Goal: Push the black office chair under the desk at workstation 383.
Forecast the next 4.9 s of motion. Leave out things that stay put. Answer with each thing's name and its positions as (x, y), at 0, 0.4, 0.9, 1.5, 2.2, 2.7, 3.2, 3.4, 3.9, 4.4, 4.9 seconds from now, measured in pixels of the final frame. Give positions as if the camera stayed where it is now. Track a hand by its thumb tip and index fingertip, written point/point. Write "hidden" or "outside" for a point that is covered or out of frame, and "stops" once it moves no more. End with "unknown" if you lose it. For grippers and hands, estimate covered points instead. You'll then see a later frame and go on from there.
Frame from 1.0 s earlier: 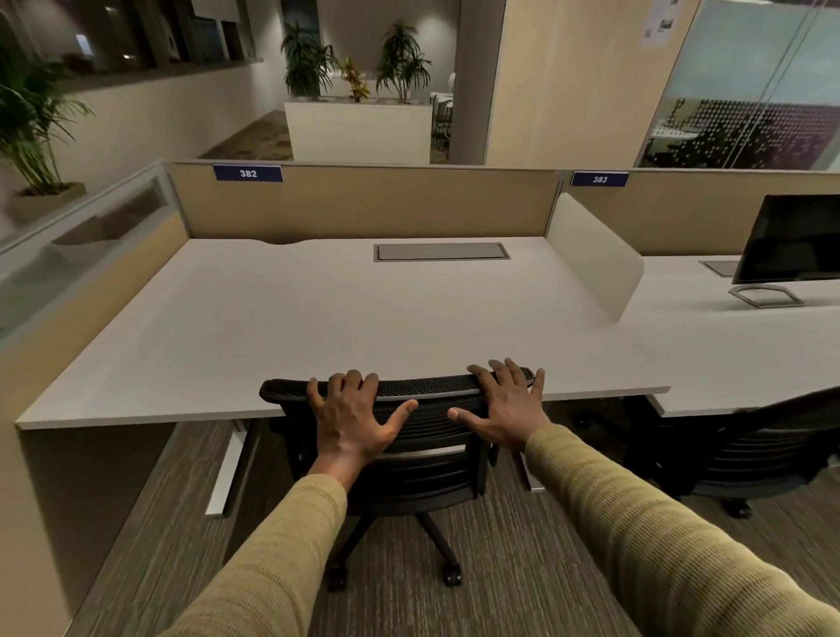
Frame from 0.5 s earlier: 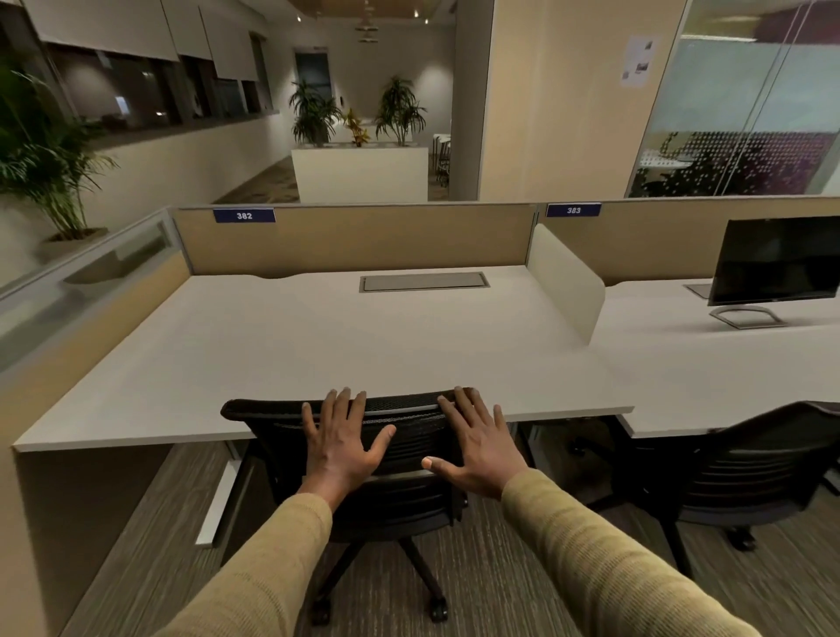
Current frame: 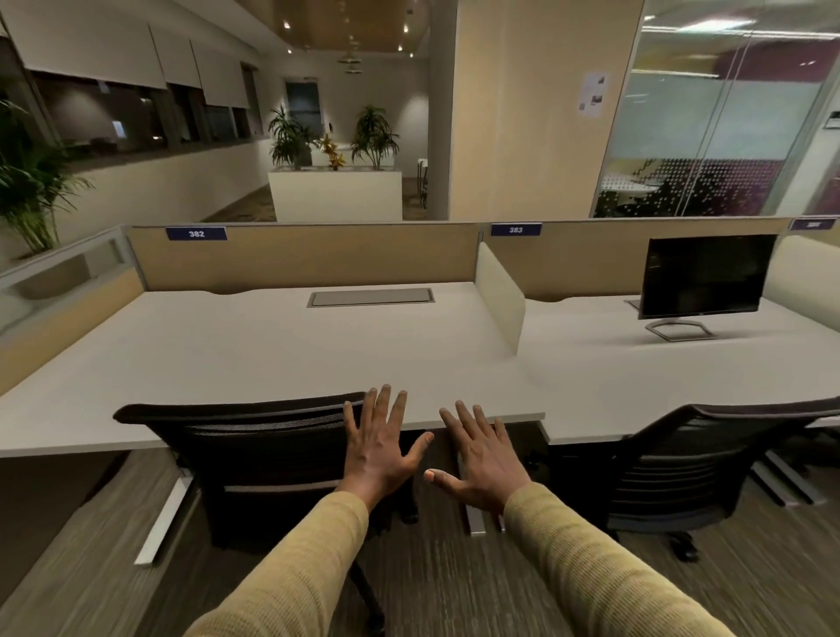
black office chair: (682, 470) (682, 470) (682, 470) (682, 470) (694, 498) (750, 571) outside outside outside (827, 539) (775, 487)
left hand: (427, 432)/(400, 388) (539, 433)/(506, 390) (664, 380)/(628, 349) (738, 377)/(698, 372) (831, 451)/(771, 453) outside outside outside outside outside outside
right hand: (425, 470)/(444, 405) (540, 462)/(554, 398) (675, 406)/(682, 356) (776, 390)/(776, 361) outside outside outside outside outside outside outside

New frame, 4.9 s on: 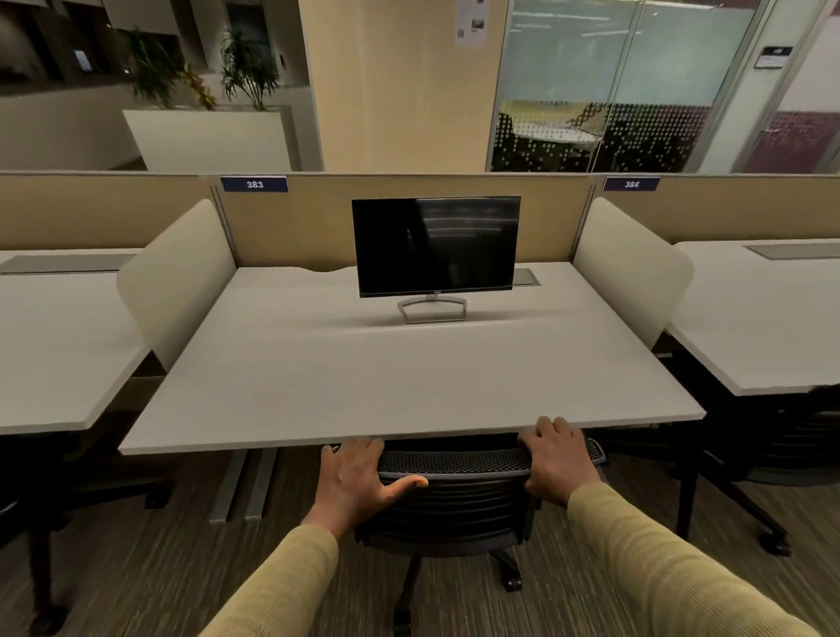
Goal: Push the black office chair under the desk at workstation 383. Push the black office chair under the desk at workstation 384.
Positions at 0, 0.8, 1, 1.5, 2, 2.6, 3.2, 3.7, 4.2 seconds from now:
black office chair: (449, 499) (454, 477) (460, 476) (389, 473) stops
black office chair: (781, 440) (781, 440) (781, 440) (781, 440) (781, 440) (781, 440) (817, 435) outside outside
left hand: (422, 474)/(380, 457) (433, 442)/(390, 436) (455, 439)/(416, 428) (694, 460)/(629, 422) outside/(781, 410) outside outside outside outside
right hand: (526, 474)/(524, 438) (536, 438)/(526, 402) (556, 446)/(557, 403) (740, 476)/(737, 422) outside outside outside outside outside

